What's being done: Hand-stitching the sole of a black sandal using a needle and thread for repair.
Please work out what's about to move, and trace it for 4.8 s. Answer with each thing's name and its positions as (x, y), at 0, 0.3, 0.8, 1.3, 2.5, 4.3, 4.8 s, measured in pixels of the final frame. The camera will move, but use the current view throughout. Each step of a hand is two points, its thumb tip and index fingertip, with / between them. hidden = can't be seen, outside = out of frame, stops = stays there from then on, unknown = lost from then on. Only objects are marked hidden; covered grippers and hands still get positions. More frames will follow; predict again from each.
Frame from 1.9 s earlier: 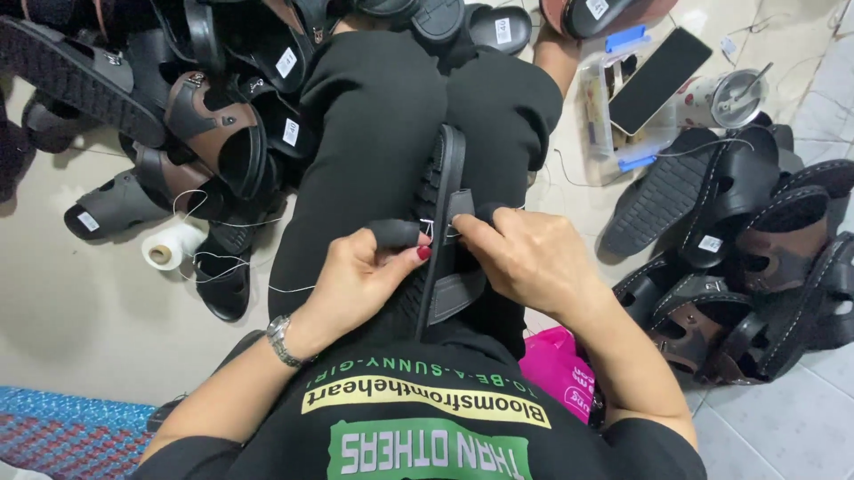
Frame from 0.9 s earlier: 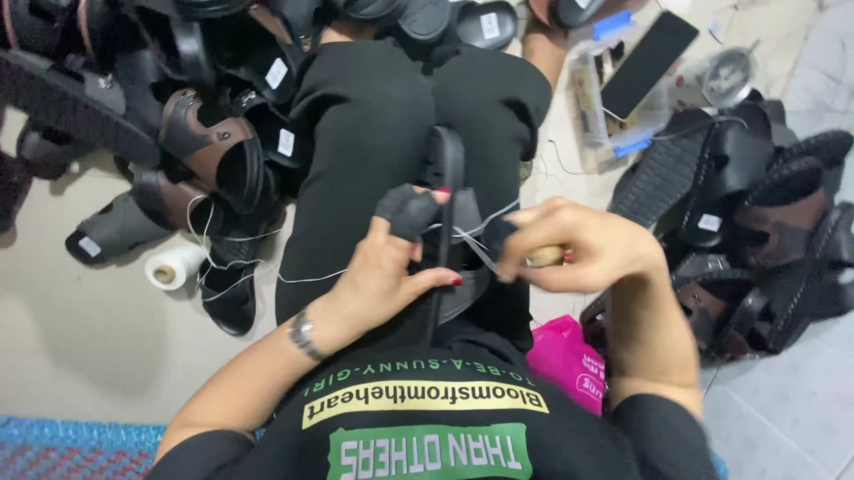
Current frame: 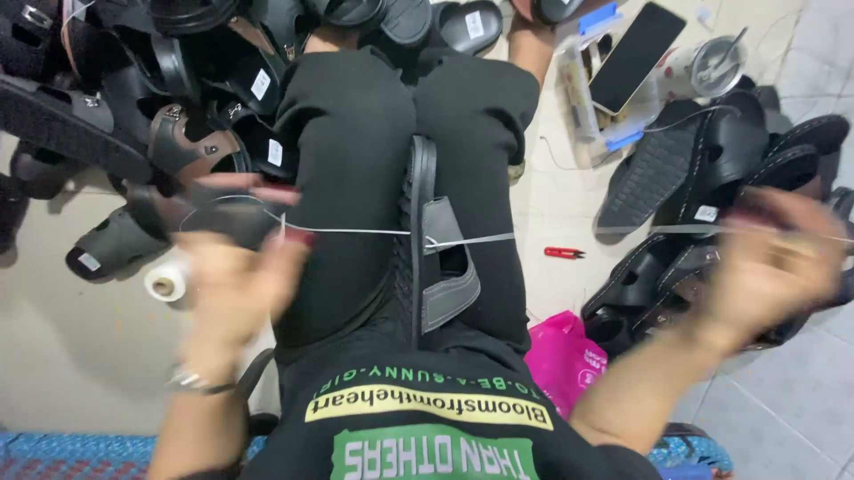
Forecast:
wooden-handled stitching awl: (790, 243) (532, 276) (536, 170) (486, 231) (459, 233) hidden (532, 212)
white stitching thread: (406, 233) (414, 237) (417, 251) (397, 244) (412, 233) (408, 216) (438, 226)
left hand: (298, 242)/(291, 204) (385, 298)/(403, 274) (373, 314)/(371, 327) (398, 278)/(387, 164) (411, 257)/(407, 235) (162, 152)/(143, 128) (398, 271)/(427, 248)
right hand: (737, 239)/(736, 221) (489, 278)/(485, 271) (501, 155)/(506, 158) (480, 248)/(444, 218) (455, 231)/(444, 223) unknown

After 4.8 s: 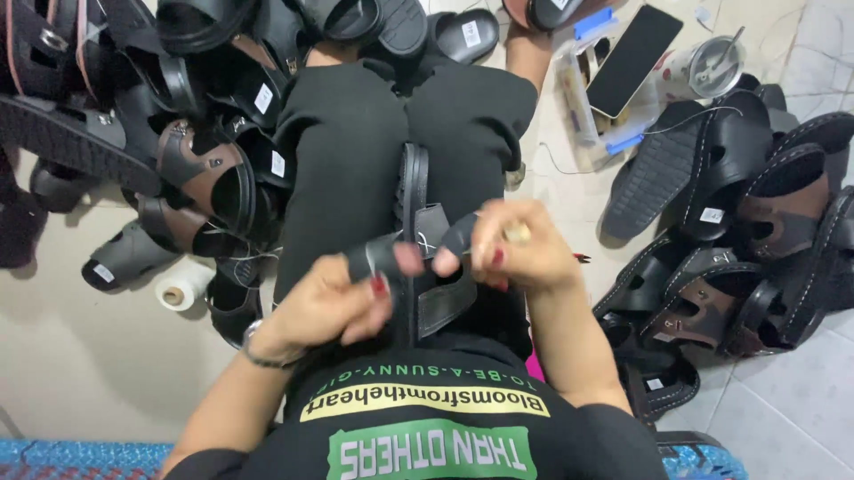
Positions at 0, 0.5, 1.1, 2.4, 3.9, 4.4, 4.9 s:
black sandal with grey straps: (422, 248) (422, 248) (426, 252) (432, 257) (429, 265) (435, 258) (432, 254)
wooden-handled stitching awl: (515, 232) (528, 171) (475, 226) hidden (482, 266) (491, 275) outside
white stitching thread: (424, 245) (410, 248) (392, 245) (413, 247) (433, 254) (450, 244) (409, 226)
left hand: (385, 291)/(414, 267) (338, 322)/(333, 350) (403, 281)/(400, 173) (426, 273)/(401, 252) (423, 284)/(397, 212) (435, 277)/(423, 219) (170, 212)/(145, 183)
right hand: (488, 256)/(487, 257) (498, 176)/(506, 163) (474, 245)/(435, 219) (457, 255)/(429, 239) (441, 275)/(443, 272) (500, 284)/(483, 256) outside

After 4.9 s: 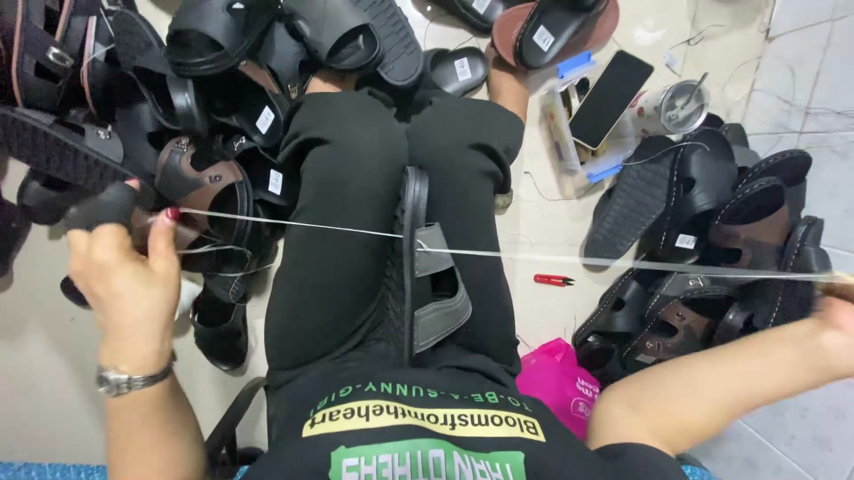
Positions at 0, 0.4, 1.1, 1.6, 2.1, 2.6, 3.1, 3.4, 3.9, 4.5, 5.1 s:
black sandal with grey straps: (422, 264) (422, 264) (422, 264) (408, 228) (423, 206) (403, 239) (397, 229) (415, 188) stops
wooden-handled stitching awl: (835, 284) (509, 267) (494, 193) (426, 191) (446, 212) (464, 232) (440, 231) (463, 206) stops
white stitching thread: (400, 236) (394, 237) (402, 243) (350, 235) (391, 174) (390, 241) stops
white patterned tumbler with straw: (670, 109) (670, 109) (670, 109) (670, 109) (670, 109) (670, 109) (670, 109) (670, 109) (643, 93) (707, 123) (712, 148)
left hand: (162, 218)/(138, 188) (381, 308)/(381, 300) (393, 317)/(383, 302) (439, 274)/(410, 233) (113, 203)/(95, 202) (384, 264)/(392, 157) (397, 258)/(408, 166) (370, 226)/(346, 147) (312, 185)/(283, 122) (309, 185)/(273, 126) (314, 184)/(272, 128)
right hand: outside/(846, 278) (476, 283)/(475, 246) (460, 194)/(484, 164) (420, 184)/(433, 117) (570, 184)/(591, 146) (459, 249)/(422, 218) (452, 244)/(414, 219) (499, 207)/(492, 165) (611, 96)/(685, 78) (625, 240)/(663, 182) (596, 283)/(690, 213)

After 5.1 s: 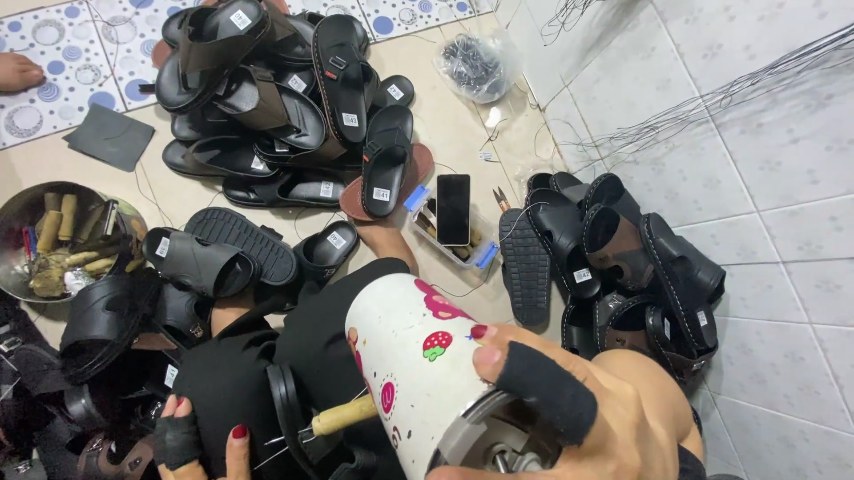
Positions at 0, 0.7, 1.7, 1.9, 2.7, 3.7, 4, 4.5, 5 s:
black sandal with grey straps: (296, 424) (296, 424) (296, 424) (315, 449) (345, 457) (338, 474) outside (335, 476) (335, 476)
wooden-handled stitching awl: (340, 417) (340, 417) (376, 426) (359, 425) (396, 453) (468, 443) (455, 436) (435, 424) (417, 414)
white stitching thread: (274, 456) (274, 456) (306, 475) outside (343, 463) (373, 476) outside (306, 479) (319, 476)
white patterned tumbler with straw: (434, 380) (506, 214) (502, 203) stops
left hand: (242, 432)/(186, 405) (243, 453)/(189, 415) outside/(251, 478) outside outside/(322, 473) outside/(317, 469) outside outside outside/(296, 477)
right hand: outside/(463, 415) (496, 257)/(526, 187) (408, 415)/(391, 389) (346, 442)/(322, 427) (437, 472)/(388, 462) (438, 475)/(425, 457) (394, 443)/(380, 438) (597, 315)/(616, 315) (405, 435)/(406, 437)

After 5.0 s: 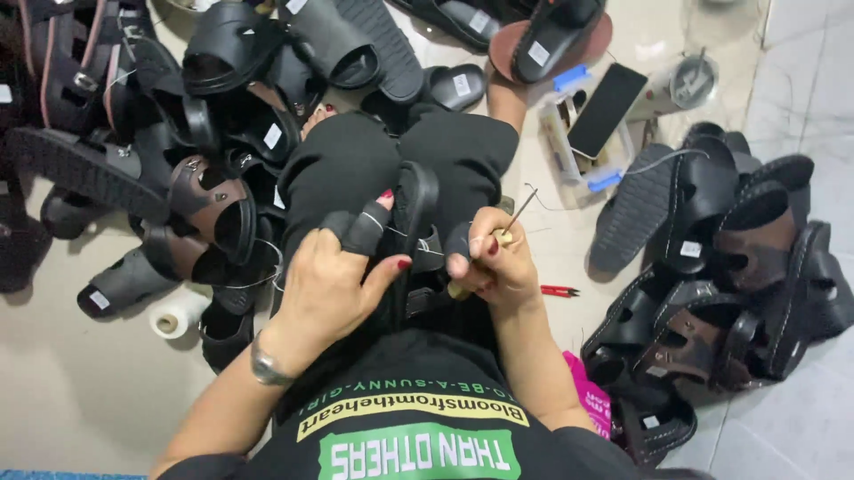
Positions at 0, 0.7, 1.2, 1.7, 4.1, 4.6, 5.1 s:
wooden-handled stitching awl: (496, 240) (487, 250) (480, 257) (454, 256) hidden (526, 235) (509, 218)
white stitching thread: (406, 237) (395, 249) (390, 257) (390, 257) (396, 216) (428, 243) (397, 287)
left hand: (401, 270)/(377, 233) (229, 219)/(197, 210) (402, 276)/(417, 190) (403, 287)/(419, 198) (149, 183)/(118, 158) (382, 305)/(409, 283) (369, 331)/(356, 334)
right hand: (489, 245)/(479, 252) (513, 271)/(485, 228) (478, 272)/(439, 241) (453, 277)/(431, 249) unknown

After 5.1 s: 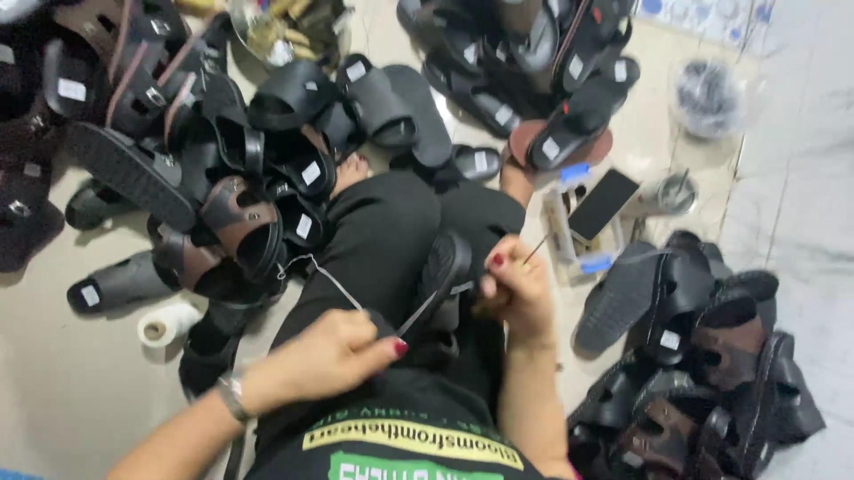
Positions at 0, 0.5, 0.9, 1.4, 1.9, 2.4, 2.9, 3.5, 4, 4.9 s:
black sandal with grey straps: (440, 287) (434, 279) (435, 276) (432, 270) (438, 273) (443, 271) (440, 273) (446, 287) stops
wooden-handled stitching awl: (520, 263) (501, 287) (487, 289) (474, 277) (470, 279) (493, 290) (517, 302) hidden hidden (490, 247)
white stitching thread: (419, 312) (410, 275) (410, 275) (419, 273) (425, 275) (439, 273) (459, 279) (427, 269) (465, 268) (363, 273)
left hand: (385, 353)/(370, 356) (411, 311)/(427, 218) (422, 305)/(442, 228) (387, 306)/(396, 293) (428, 293)/(426, 272) (442, 293)/(420, 263) (445, 318)/(436, 240) (387, 264)/(374, 254) (404, 287)/(411, 262) (432, 319)/(402, 330)
right hand: (499, 256)/(496, 254) (493, 302)/(466, 269) (484, 306)/(454, 265) (472, 285)/(470, 267) (468, 284)/(455, 266) (501, 319)/(476, 283) (488, 319)/(492, 318) (554, 272)/(557, 261) (572, 293)/(585, 248) (461, 231)/(502, 171)

